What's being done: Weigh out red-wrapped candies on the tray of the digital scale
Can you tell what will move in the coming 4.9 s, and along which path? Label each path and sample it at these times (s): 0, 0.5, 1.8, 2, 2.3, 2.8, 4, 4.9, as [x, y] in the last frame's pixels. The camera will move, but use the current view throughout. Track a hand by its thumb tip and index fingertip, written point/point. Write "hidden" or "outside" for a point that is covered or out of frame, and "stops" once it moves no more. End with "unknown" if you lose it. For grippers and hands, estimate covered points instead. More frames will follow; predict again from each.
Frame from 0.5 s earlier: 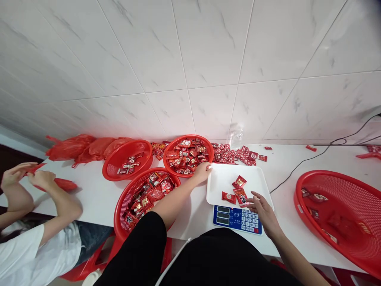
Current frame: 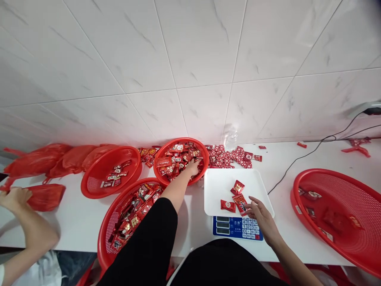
batch of red-wrapped candies: [236, 199] [236, 199] [236, 199] [236, 199] [236, 199] [237, 192] [236, 197] [233, 189]
left hand: [201, 172]/[201, 161] [201, 168]/[199, 169] [246, 225]/[245, 214] [234, 205]/[230, 193] [232, 214]/[226, 189] [227, 197]/[223, 182] [242, 219]/[237, 187] [213, 199]/[213, 194]
right hand: [253, 202]/[248, 197] [252, 202]/[247, 197] [255, 212]/[251, 205] [262, 204]/[263, 199] [254, 205]/[255, 193] [249, 193]/[249, 183] [242, 193]/[240, 176] [265, 211]/[261, 202]

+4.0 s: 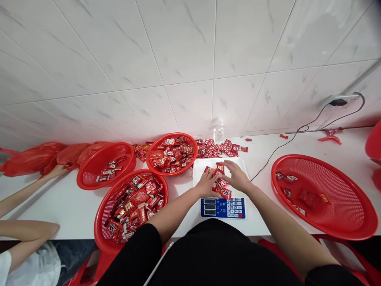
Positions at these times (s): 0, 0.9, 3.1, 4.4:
left hand: [223, 198]/[220, 173] [198, 183]/[198, 179] unknown
right hand: [221, 175]/[220, 161] [242, 190]/[240, 184] [238, 222]/[249, 204] [244, 191]/[237, 184]

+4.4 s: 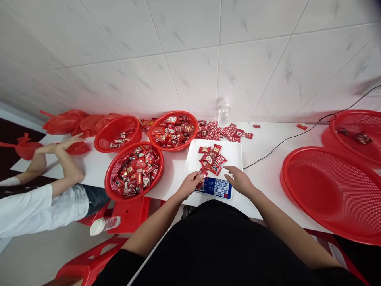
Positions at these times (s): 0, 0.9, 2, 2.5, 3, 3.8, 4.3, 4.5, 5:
batch of red-wrapped candies: [212, 159] [208, 158] [207, 154] [202, 155] [218, 157] [268, 174] [301, 185] stops
red-wrapped candy: [202, 178] [186, 194] [187, 169] [172, 172] [174, 167] hidden hidden hidden hidden
left hand: [203, 174]/[203, 179] [187, 190]/[188, 195] [191, 166]/[192, 168] [174, 171]/[176, 173] [177, 167]/[179, 168] [174, 142]/[173, 140] [177, 150]/[175, 139] [178, 148]/[175, 139] [177, 142]/[178, 141]
right hand: [227, 175]/[223, 167] [208, 169]/[206, 160] [231, 159]/[236, 149] [195, 163]/[198, 154] [215, 154]/[219, 151] [279, 168]/[303, 160] [239, 158]/[252, 153] [233, 157]/[245, 152] [226, 157]/[234, 152]

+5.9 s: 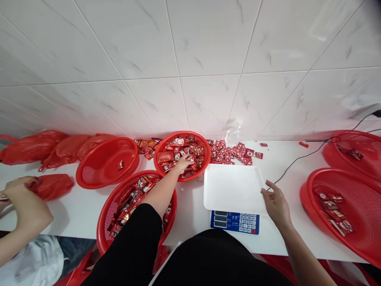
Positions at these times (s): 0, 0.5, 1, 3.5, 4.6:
batch of red-wrapped candies: hidden [208, 169] [235, 185] [231, 187] [231, 187]
left hand: [195, 162]/[192, 155] [214, 171]/[210, 160] [229, 187]/[222, 171] [199, 172]/[195, 172] [187, 186]/[193, 177]
right hand: [263, 190]/[266, 182] [256, 196]/[256, 187] [249, 198]/[249, 187] [251, 199]/[249, 192] [256, 209]/[253, 200]

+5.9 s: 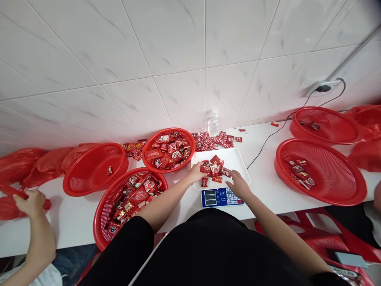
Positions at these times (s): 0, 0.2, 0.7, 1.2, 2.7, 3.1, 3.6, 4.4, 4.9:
few red-wrapped candies: hidden hidden hidden [203, 193] [193, 185] [190, 189] [189, 188] [206, 167] [206, 164]
left hand: [208, 175]/[205, 163] [210, 178]/[206, 163] [209, 178]/[203, 161] [208, 190]/[208, 190] [194, 183]/[195, 181] [192, 182]/[192, 184] [191, 181]/[192, 185] [206, 173]/[207, 164] [204, 167]/[205, 163]
right hand: [228, 181]/[226, 170] [226, 176]/[225, 166] [230, 177]/[230, 171] [233, 193]/[234, 189] [240, 182]/[237, 178] [225, 182]/[227, 172] [209, 175]/[206, 165] [217, 161]/[218, 162] [215, 167]/[218, 168]

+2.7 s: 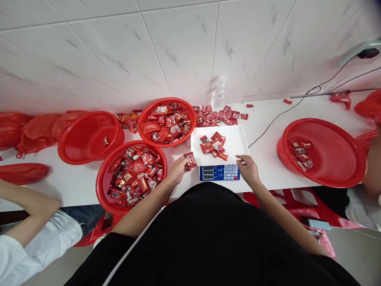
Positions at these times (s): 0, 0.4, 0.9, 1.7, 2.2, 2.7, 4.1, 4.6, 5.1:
batch of red-wrapped candies: [214, 145] [214, 145] [208, 143] [217, 143] [216, 148] [214, 148] [206, 145] [204, 149] [198, 159]
few red-wrapped candies: [190, 161] [186, 164] [185, 164] [204, 143] [204, 141] hidden hidden hidden hidden
left hand: [191, 159]/[191, 157] [188, 158]/[189, 160] [188, 157]/[188, 161] [203, 150]/[205, 140] [202, 143]/[203, 139] [208, 148]/[208, 145] [201, 132]/[201, 132] [208, 135]/[214, 140] unknown
right hand: [238, 160]/[235, 157] [223, 160]/[225, 149] [207, 152]/[204, 141] [217, 138]/[217, 139] [214, 144]/[216, 145] [212, 145]/[212, 145] [209, 144]/[211, 142] [202, 141]/[202, 136] [195, 153]/[200, 132]

